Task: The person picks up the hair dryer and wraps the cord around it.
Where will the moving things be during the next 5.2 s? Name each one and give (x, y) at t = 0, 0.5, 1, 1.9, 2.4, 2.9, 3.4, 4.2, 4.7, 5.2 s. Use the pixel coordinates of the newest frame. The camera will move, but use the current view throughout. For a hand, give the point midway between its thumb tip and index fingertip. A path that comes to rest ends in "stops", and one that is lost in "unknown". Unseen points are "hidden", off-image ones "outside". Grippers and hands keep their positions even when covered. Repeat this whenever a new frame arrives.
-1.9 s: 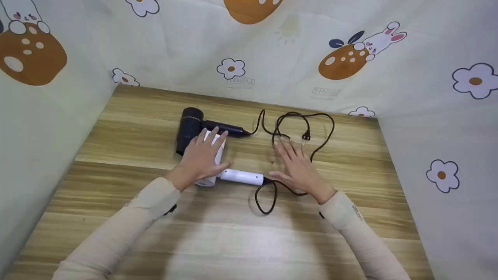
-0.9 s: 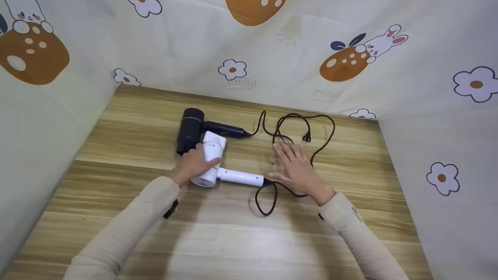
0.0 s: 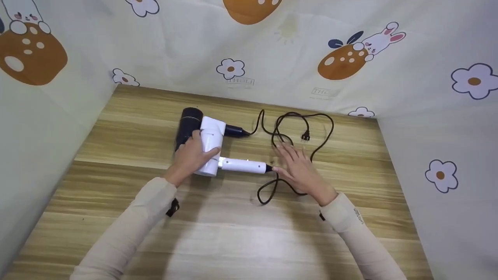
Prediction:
white hair dryer with black cord: (214, 154) (215, 142) (237, 161) (232, 157) (229, 148) (223, 143) (222, 144) (222, 146) stops
left hand: (205, 142) (204, 133) (223, 143) (220, 149) (215, 138) (211, 132) (208, 130) (214, 135) (210, 138) (206, 136)
right hand: (273, 159) (283, 154) (261, 164) (272, 160) (292, 152) (290, 149) (281, 150) (263, 167) (287, 150) (285, 158)

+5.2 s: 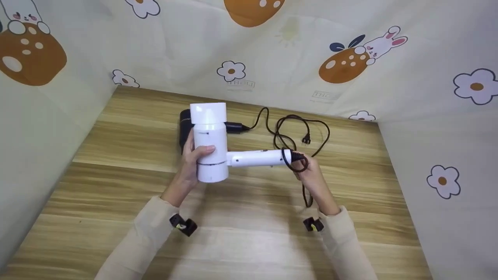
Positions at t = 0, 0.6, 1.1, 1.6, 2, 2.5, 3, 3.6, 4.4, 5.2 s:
white hair dryer with black cord: (219, 150) (216, 146) (213, 145) (216, 148) (222, 152) (221, 152) (219, 149) (212, 142) (222, 153) (229, 160)
left hand: (206, 139) (207, 135) (204, 134) (207, 136) (215, 142) (212, 140) (208, 135) (201, 131) (216, 141) (221, 149)
right hand: (286, 162) (274, 164) (272, 174) (283, 170) (294, 160) (294, 154) (287, 166) (271, 172) (282, 167) (285, 167)

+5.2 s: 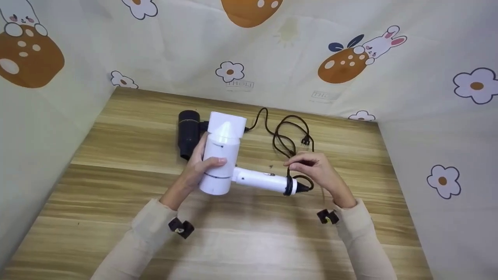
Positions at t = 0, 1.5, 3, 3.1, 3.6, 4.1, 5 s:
white hair dryer with black cord: (227, 162) (209, 146) (228, 163) (228, 163) (221, 155) (212, 146) (216, 153)
left hand: (220, 150) (198, 137) (220, 149) (219, 149) (210, 143) (200, 135) (208, 141)
right hand: (284, 168) (271, 176) (286, 167) (287, 165) (281, 170) (269, 174) (276, 169)

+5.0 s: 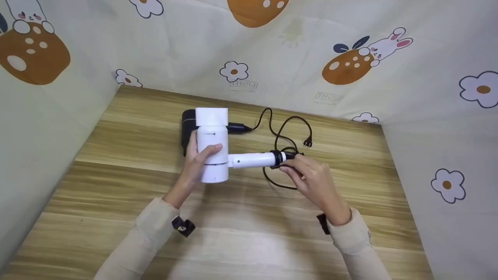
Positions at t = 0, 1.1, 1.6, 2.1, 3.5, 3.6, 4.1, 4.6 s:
white hair dryer with black cord: (219, 152) (229, 165) (226, 161) (220, 153) (217, 150) (219, 151) (227, 157) (230, 162)
left hand: (211, 140) (223, 151) (218, 147) (208, 139) (206, 139) (209, 139) (220, 145) (225, 149)

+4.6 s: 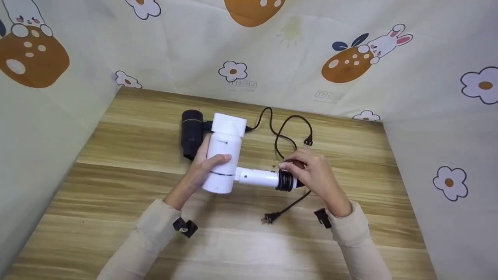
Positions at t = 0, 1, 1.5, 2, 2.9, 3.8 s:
white hair dryer with black cord: (230, 163) (224, 156) (221, 152) (217, 149) (225, 152) (230, 157)
left hand: (224, 149) (214, 141) (209, 138) (206, 138) (215, 139) (224, 145)
right hand: (279, 168) (275, 165) (270, 175) (267, 171) (281, 178) (282, 176)

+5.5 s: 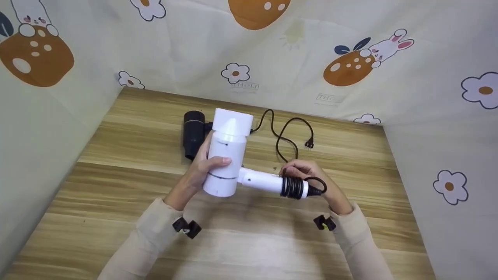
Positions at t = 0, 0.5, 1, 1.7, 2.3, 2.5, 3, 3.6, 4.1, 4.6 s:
white hair dryer with black cord: (232, 163) (227, 153) (225, 149) (225, 150) (226, 153) (229, 155) (233, 160) (233, 164) (233, 166) (229, 162)
left hand: (225, 149) (217, 140) (214, 137) (213, 137) (217, 141) (221, 144) (227, 147) (227, 149) (227, 152) (222, 149)
right hand: (282, 175) (277, 179) (268, 181) (276, 182) (278, 180) (279, 179) (281, 175) (279, 175) (276, 178) (274, 178)

